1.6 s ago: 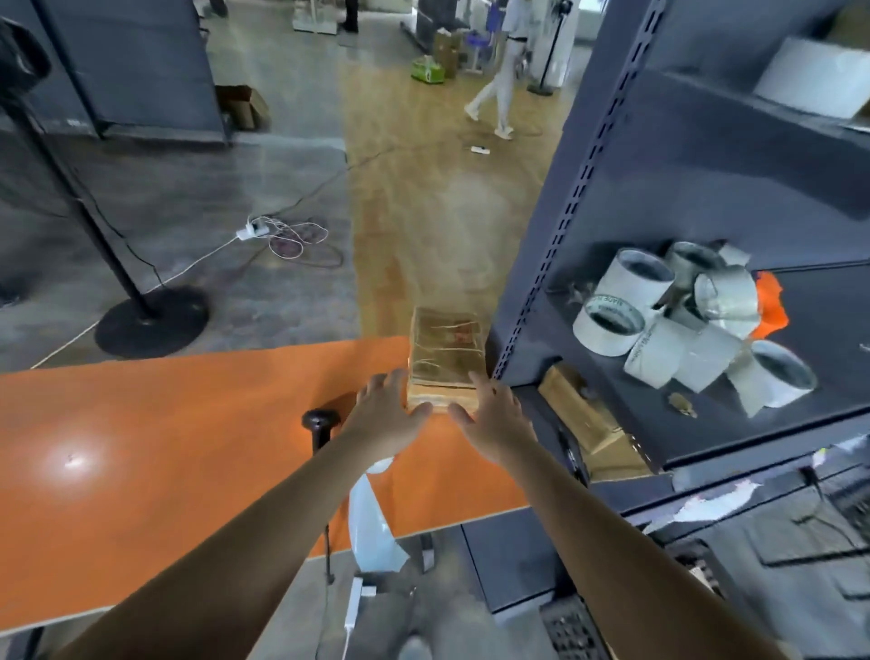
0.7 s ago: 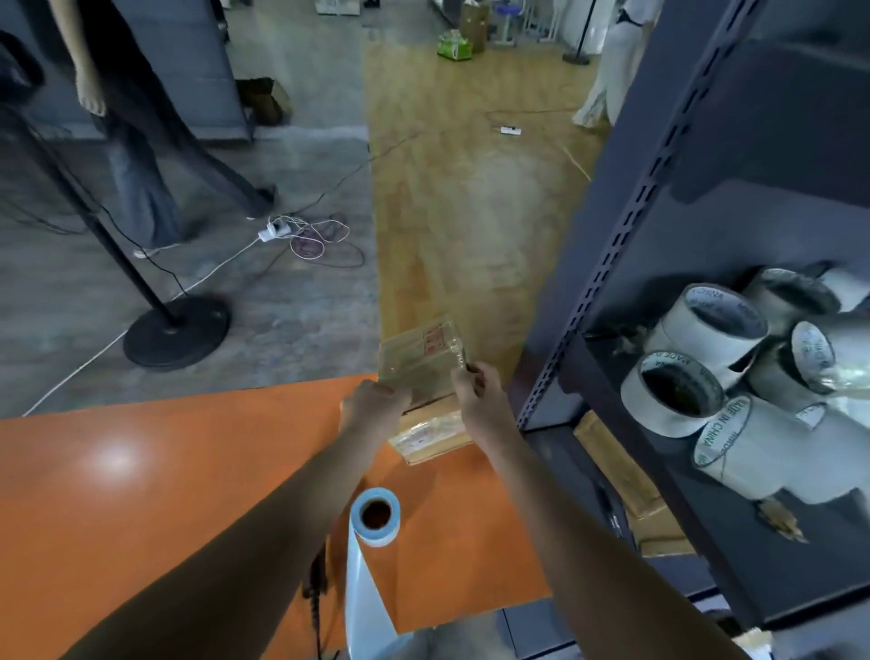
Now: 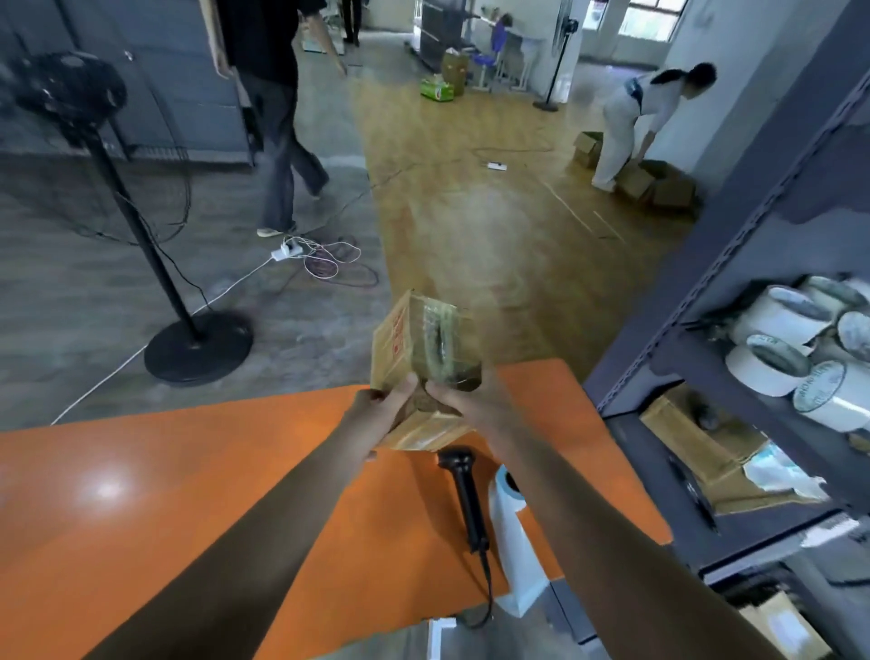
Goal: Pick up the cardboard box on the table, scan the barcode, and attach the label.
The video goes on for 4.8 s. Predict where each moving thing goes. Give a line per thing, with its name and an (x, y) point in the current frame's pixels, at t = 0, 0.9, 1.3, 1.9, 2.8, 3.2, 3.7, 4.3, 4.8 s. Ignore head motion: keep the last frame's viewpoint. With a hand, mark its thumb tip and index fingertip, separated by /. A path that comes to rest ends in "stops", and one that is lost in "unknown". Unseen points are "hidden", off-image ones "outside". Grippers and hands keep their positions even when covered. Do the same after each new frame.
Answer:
taped cardboard box: (424, 370) (341, 475) (344, 496) (379, 499) (392, 494) (393, 493) (383, 499) (391, 489) (399, 488)
black barcode scanner: (465, 493) (465, 493) (465, 493) (459, 489) (476, 453) (438, 458) (408, 484) (460, 476) (474, 493)
left hand: (415, 369)/(395, 394) (369, 467)/(299, 463) unknown
right hand: (476, 378)/(481, 398) (357, 488)/(386, 452) (364, 513)/(395, 463) (434, 472)/(443, 457) (453, 447)/(461, 461) (415, 442)/(424, 461) (404, 455)/(411, 473) (447, 457)/(460, 469) (453, 484)/(461, 492)

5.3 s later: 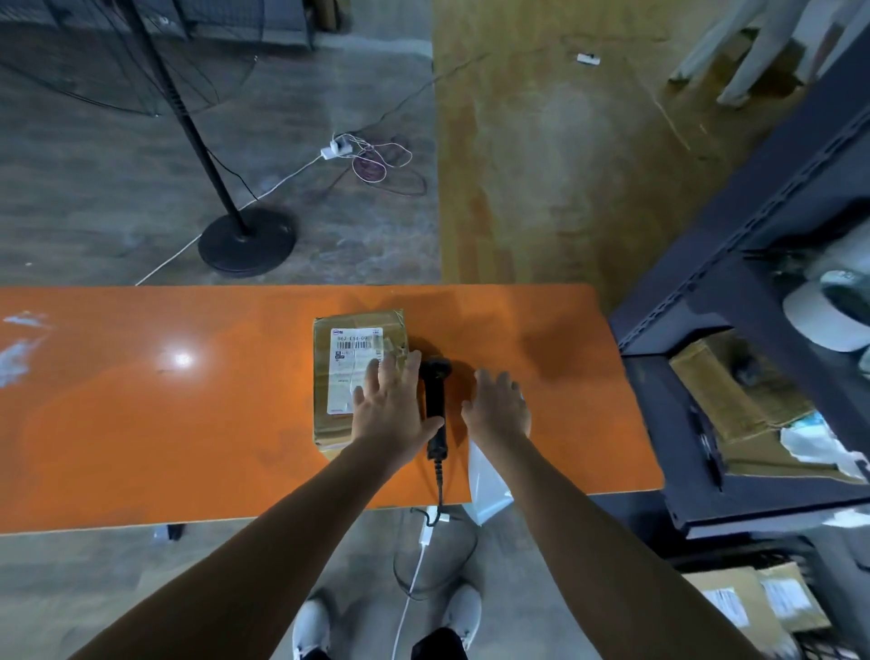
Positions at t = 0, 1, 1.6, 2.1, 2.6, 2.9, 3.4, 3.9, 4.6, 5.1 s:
roll of labels with blue backing: (488, 377) (455, 328) (443, 317) (446, 330) (450, 328) (445, 329) (455, 331) (519, 348) (516, 396) (509, 392)
small white label: hidden hidden hidden hidden hidden (440, 324) (446, 334) (482, 338) (482, 383) (453, 376)
left hand: (442, 412)/(411, 346) (443, 352)/(440, 301) (423, 342)/(425, 291) (426, 343)/(437, 289) (427, 337)/(439, 292) (425, 330)/(430, 306) (422, 318)/(422, 328) (457, 332)/(460, 330) (457, 378)/(467, 377) (423, 378)/(437, 378)
right hand: (468, 395)/(479, 376) (465, 344)/(471, 306) (457, 320)/(455, 291) (463, 324)/(469, 320) (475, 325)/(470, 325) (466, 330)/(459, 337) (478, 316)/(478, 308) (534, 350)/(543, 334) (511, 398)/(520, 382) (501, 371)/(497, 384)

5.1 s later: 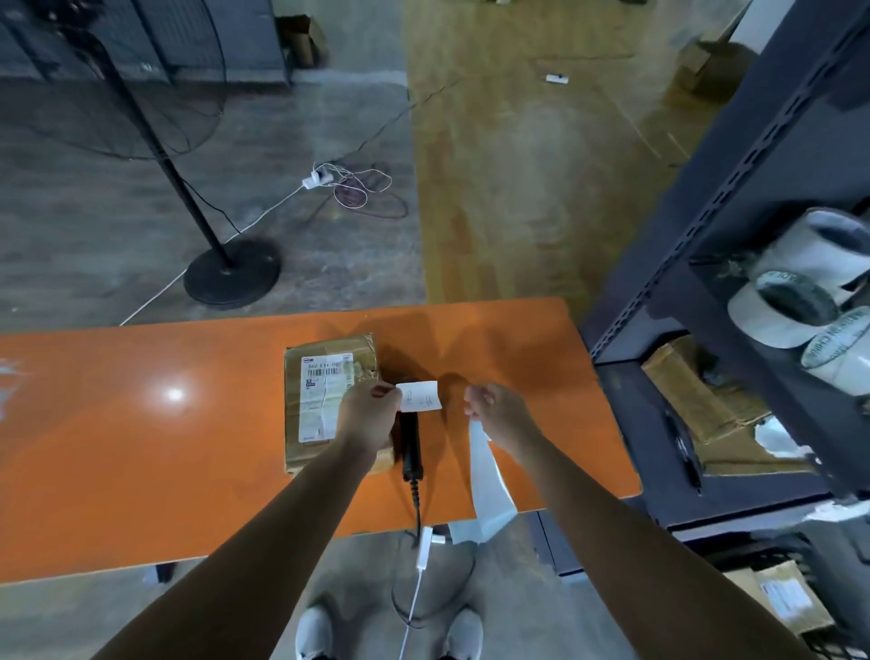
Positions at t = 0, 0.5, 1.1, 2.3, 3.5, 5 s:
taped cardboard box: (334, 403) (334, 403) (334, 403) (334, 403) (332, 406) (349, 374)
small white label: (419, 396) (352, 403) (351, 428) (359, 432) (353, 430) (374, 393)
left hand: (389, 400)/(403, 399) (325, 403)/(333, 402) (330, 426)/(313, 410) (338, 416)/(287, 414) (346, 425)/(286, 406) (326, 390)/(317, 368)
right hand: (468, 388)/(467, 401) (368, 398)/(372, 403) (374, 421)/(372, 433) (368, 408)/(377, 408) (345, 419)/(364, 410) (396, 358)/(399, 369)

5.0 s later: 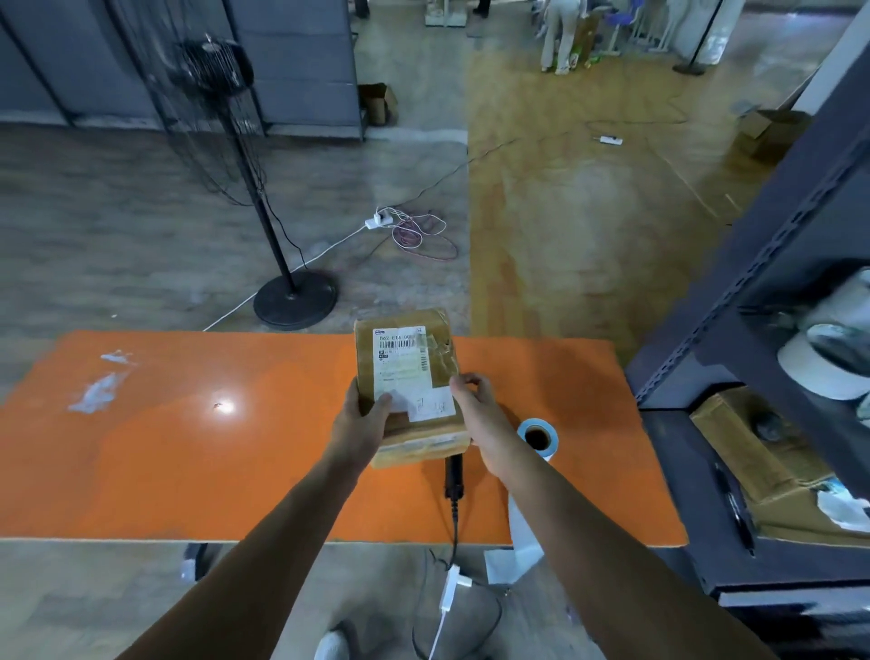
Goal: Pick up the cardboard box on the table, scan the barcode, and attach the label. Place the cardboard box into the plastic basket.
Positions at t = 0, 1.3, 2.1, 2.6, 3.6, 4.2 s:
taped cardboard box: (411, 384) outside hidden hidden hidden hidden
small white label: (431, 404) outside hidden hidden hidden hidden
left hand: (389, 396)/(383, 377) outside unknown
right hand: (453, 375)/(455, 385) outside unknown

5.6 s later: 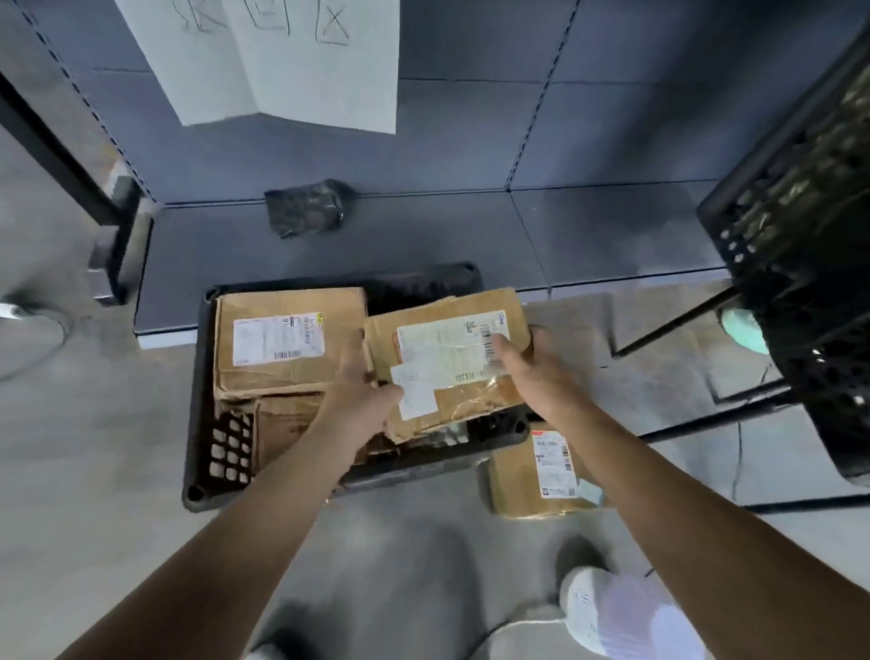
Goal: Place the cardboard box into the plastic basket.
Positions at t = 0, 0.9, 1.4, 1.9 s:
taped cardboard box: (449, 362) (443, 398) (435, 403) (425, 408)
small white label: (413, 389) (409, 422) (402, 444) hidden
left hand: (397, 392)/(379, 329) (402, 369)/(380, 361) (384, 408)/(374, 392) (395, 437)/(384, 395)
right hand: (491, 333)/(502, 336) (472, 398)/(493, 341) (479, 372)/(485, 368) (447, 424)/(464, 367)

